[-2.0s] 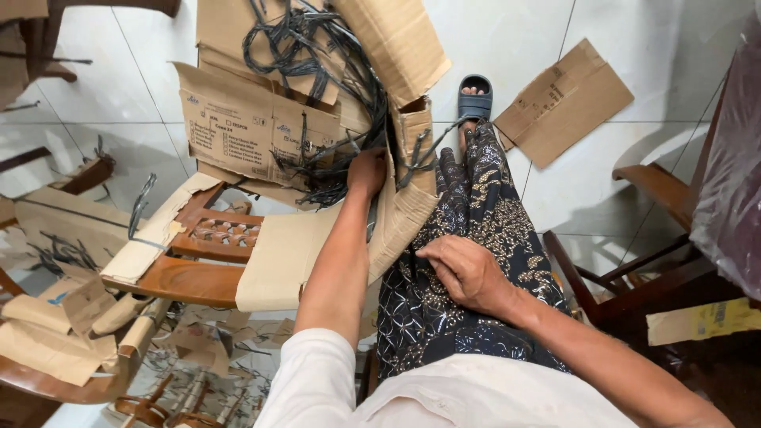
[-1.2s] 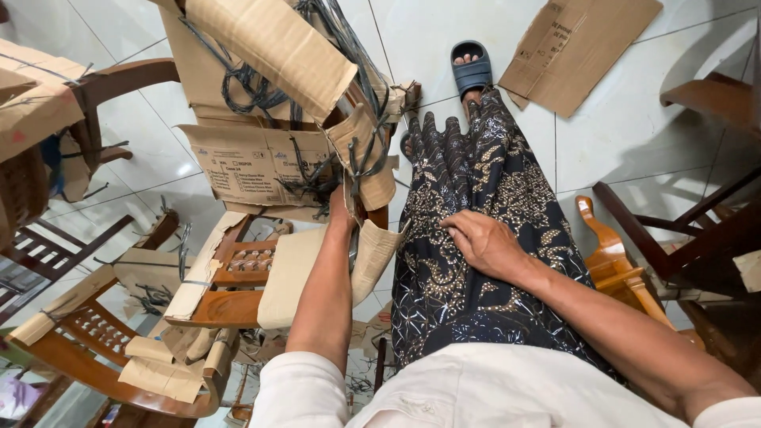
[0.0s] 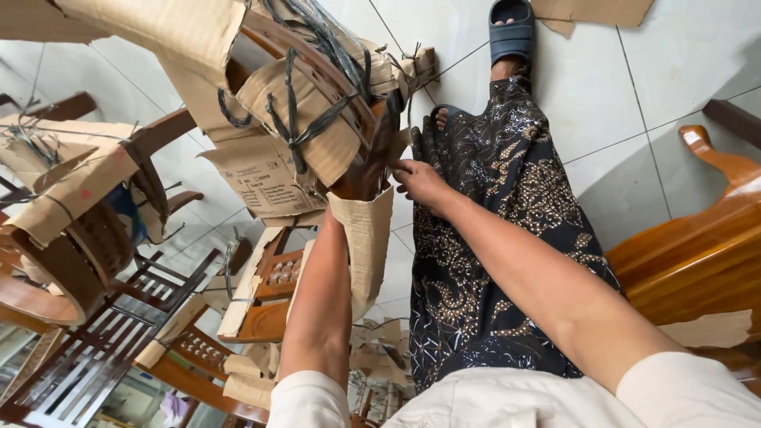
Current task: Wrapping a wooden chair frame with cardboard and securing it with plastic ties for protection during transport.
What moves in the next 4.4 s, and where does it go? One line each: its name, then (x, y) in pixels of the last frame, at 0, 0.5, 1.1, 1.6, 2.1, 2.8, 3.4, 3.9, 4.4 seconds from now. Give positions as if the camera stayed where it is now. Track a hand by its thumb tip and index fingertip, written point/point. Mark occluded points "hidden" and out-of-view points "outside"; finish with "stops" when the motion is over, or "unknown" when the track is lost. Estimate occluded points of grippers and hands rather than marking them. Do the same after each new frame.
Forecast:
black plastic tie: (397, 166) (399, 160) (410, 186) (404, 156) (398, 152) (352, 187) (304, 229) (338, 232) (308, 226)
creased cardboard wrapping sheet: (363, 244) (363, 244) (376, 232) (356, 246) (359, 254) (285, 329) (273, 343) (299, 318) (280, 350)
left hand: (382, 163)/(381, 172) (377, 175)/(372, 179) (358, 186)/(359, 176) (335, 222)/(344, 214) (336, 241)/(339, 228) (328, 277)/(326, 256) (319, 250)/(330, 249) (365, 237)/(366, 234) (295, 242)/(317, 250)
right hand: (394, 172)/(389, 162) (401, 151)/(395, 153) (362, 217)/(377, 231) (348, 189)/(364, 205) (346, 185)/(363, 198) (344, 180)/(359, 189) (332, 272)/(354, 275) (312, 265)/(353, 247) (325, 218)/(332, 208)

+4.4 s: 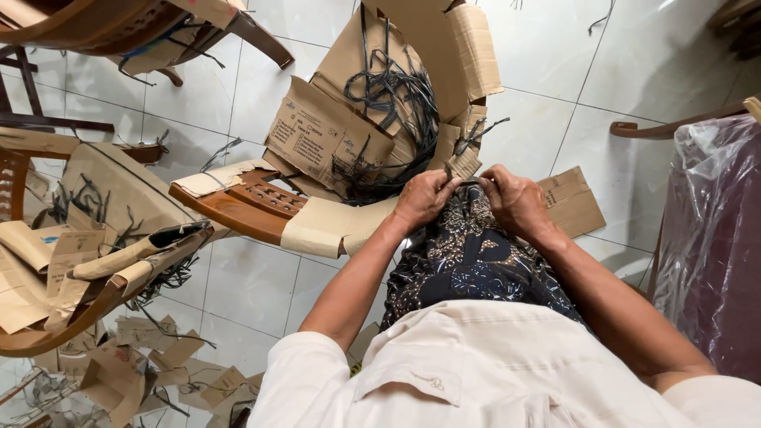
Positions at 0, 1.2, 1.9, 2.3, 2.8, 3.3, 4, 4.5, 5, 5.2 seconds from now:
black plastic tie: (467, 180) (445, 184) (440, 199) (441, 195) (439, 196) (443, 196) (427, 198) (440, 201) (436, 202) (426, 200)
creased cardboard wrapping sheet: (375, 220) (353, 228) stops
left hand: (461, 180)/(447, 193) (449, 158)/(446, 180) (440, 208)/(435, 196) (440, 205)/(432, 200) (440, 203)/(435, 202) (442, 191)/(435, 190) (417, 197)/(415, 204) (420, 199)/(416, 207) (431, 184)/(430, 199) (430, 181)/(431, 196)
right hand: (482, 184)/(484, 184) (451, 198)/(452, 202) (436, 202)/(432, 202) (437, 199)/(435, 200) (441, 195)/(439, 197) (441, 197)/(440, 199) (440, 206)/(444, 207) (469, 210)/(471, 218) (439, 215)/(442, 223) (435, 206)/(439, 212)

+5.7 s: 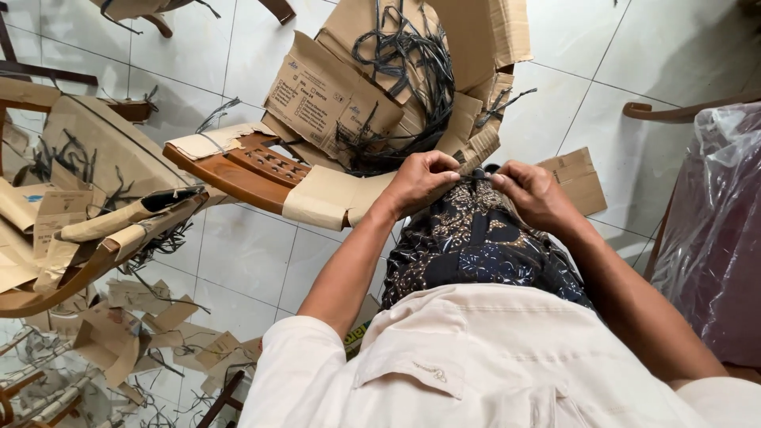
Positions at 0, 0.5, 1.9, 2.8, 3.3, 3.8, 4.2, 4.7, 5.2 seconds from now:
black plastic tie: (473, 175) (459, 167) (447, 163) (452, 167) (452, 172) (451, 175) stops
left hand: (460, 177)/(459, 164) (457, 169)/(456, 169) (447, 172)/(436, 147) (451, 176)/(449, 165) (437, 177)/(436, 175) (444, 191)/(430, 173) (428, 207)/(422, 178) (426, 197)/(420, 178) (431, 192)/(422, 175)
right hand: (496, 180)/(496, 191) (474, 169)/(451, 151) (452, 169)/(446, 161) (450, 170)/(451, 175) (465, 170)/(467, 170) (502, 180)/(499, 182) (566, 227)/(571, 227) (588, 210)/(587, 210) (590, 74)/(586, 79)

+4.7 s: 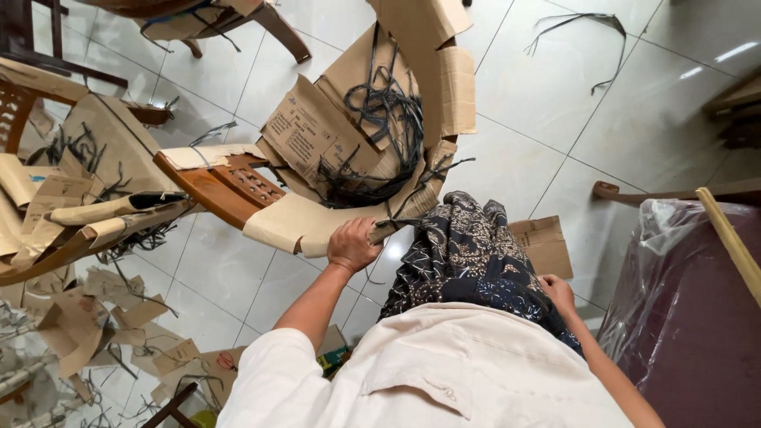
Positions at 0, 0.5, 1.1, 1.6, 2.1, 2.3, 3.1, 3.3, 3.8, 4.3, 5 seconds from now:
black plastic tie: hidden hidden hidden hidden hidden hidden hidden hidden (368, 75) (357, 71) outside
folded cardboard wrapping sheet: (430, 48) (430, 48) (428, 18) outside outside outside (413, 11) (416, 26) (415, 32) (410, 32) (414, 17)
left hand: (378, 239)/(374, 221) (381, 235)/(374, 219) (379, 235)/(373, 211) (465, 93)/(441, 71) outside/(423, 28) outside outside outside outside outside outside
right hand: (537, 276)/(538, 277) (534, 156)/(533, 160) (462, 12)/(466, 24) (462, 7)/(473, 17) (466, 21)/(473, 31) (476, 6)/(476, 10) outside outside (380, 56)/(379, 69) (367, 46)/(374, 49) outside

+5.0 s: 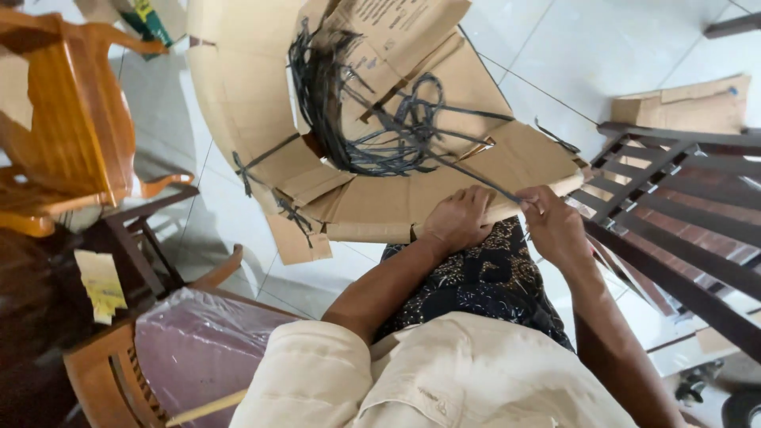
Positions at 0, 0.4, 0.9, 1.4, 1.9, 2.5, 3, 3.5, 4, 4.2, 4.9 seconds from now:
black plastic tie: (482, 180) (486, 209) (501, 211) (508, 233) (507, 234) (493, 198) (511, 221) (457, 147) (481, 148) (486, 149) (527, 209)
folded cardboard wrapping sheet: (464, 190) (464, 189) (461, 189) (462, 191) (466, 192) (474, 197) (485, 184) (479, 188) stops
left hand: (494, 219)/(485, 196) (491, 210)/(497, 192) (493, 210)/(495, 196) (499, 217)/(493, 194) (498, 218)/(492, 193) (465, 181)/(451, 149) (498, 218)/(486, 225) (450, 156)/(446, 161) (474, 158)/(470, 162) (476, 158)/(471, 164) (464, 161)/(453, 162)
right hand: (525, 209)/(517, 198) (518, 249)/(505, 247) (549, 276)/(543, 277) (558, 304)/(550, 302) (563, 292)/(553, 291) (548, 257)/(542, 251) (546, 231)/(536, 229) (531, 240)/(522, 237) (506, 222)/(507, 218) (503, 208)/(501, 207) (531, 216)/(521, 218)

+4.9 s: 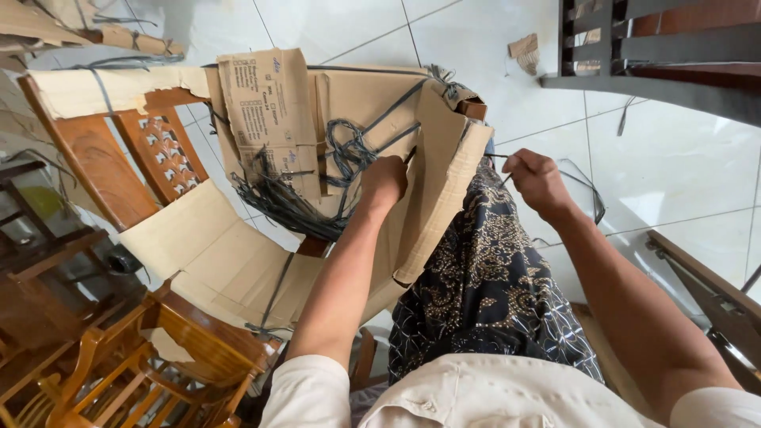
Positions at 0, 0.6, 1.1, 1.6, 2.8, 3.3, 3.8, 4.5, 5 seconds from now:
black plastic tie: (497, 157) (460, 214) (488, 214) (471, 177) (461, 184) (454, 181) (436, 175) (442, 197) (446, 199)
left hand: (401, 174)/(398, 179) (429, 236)/(422, 247) (492, 229)/(485, 230) (452, 197)/(459, 179) (466, 201)/(461, 204) (454, 191)/(451, 205) (440, 165)/(435, 177) (451, 219)/(444, 187) (446, 219)/(443, 216)
right hand: (505, 161)/(499, 171) (480, 212)/(473, 214) (460, 218)/(453, 220) (470, 189)/(468, 201) (465, 184)/(463, 173) (476, 183)/(472, 177) (453, 206)/(441, 194) (436, 221)/(428, 219) (453, 201)/(449, 199)

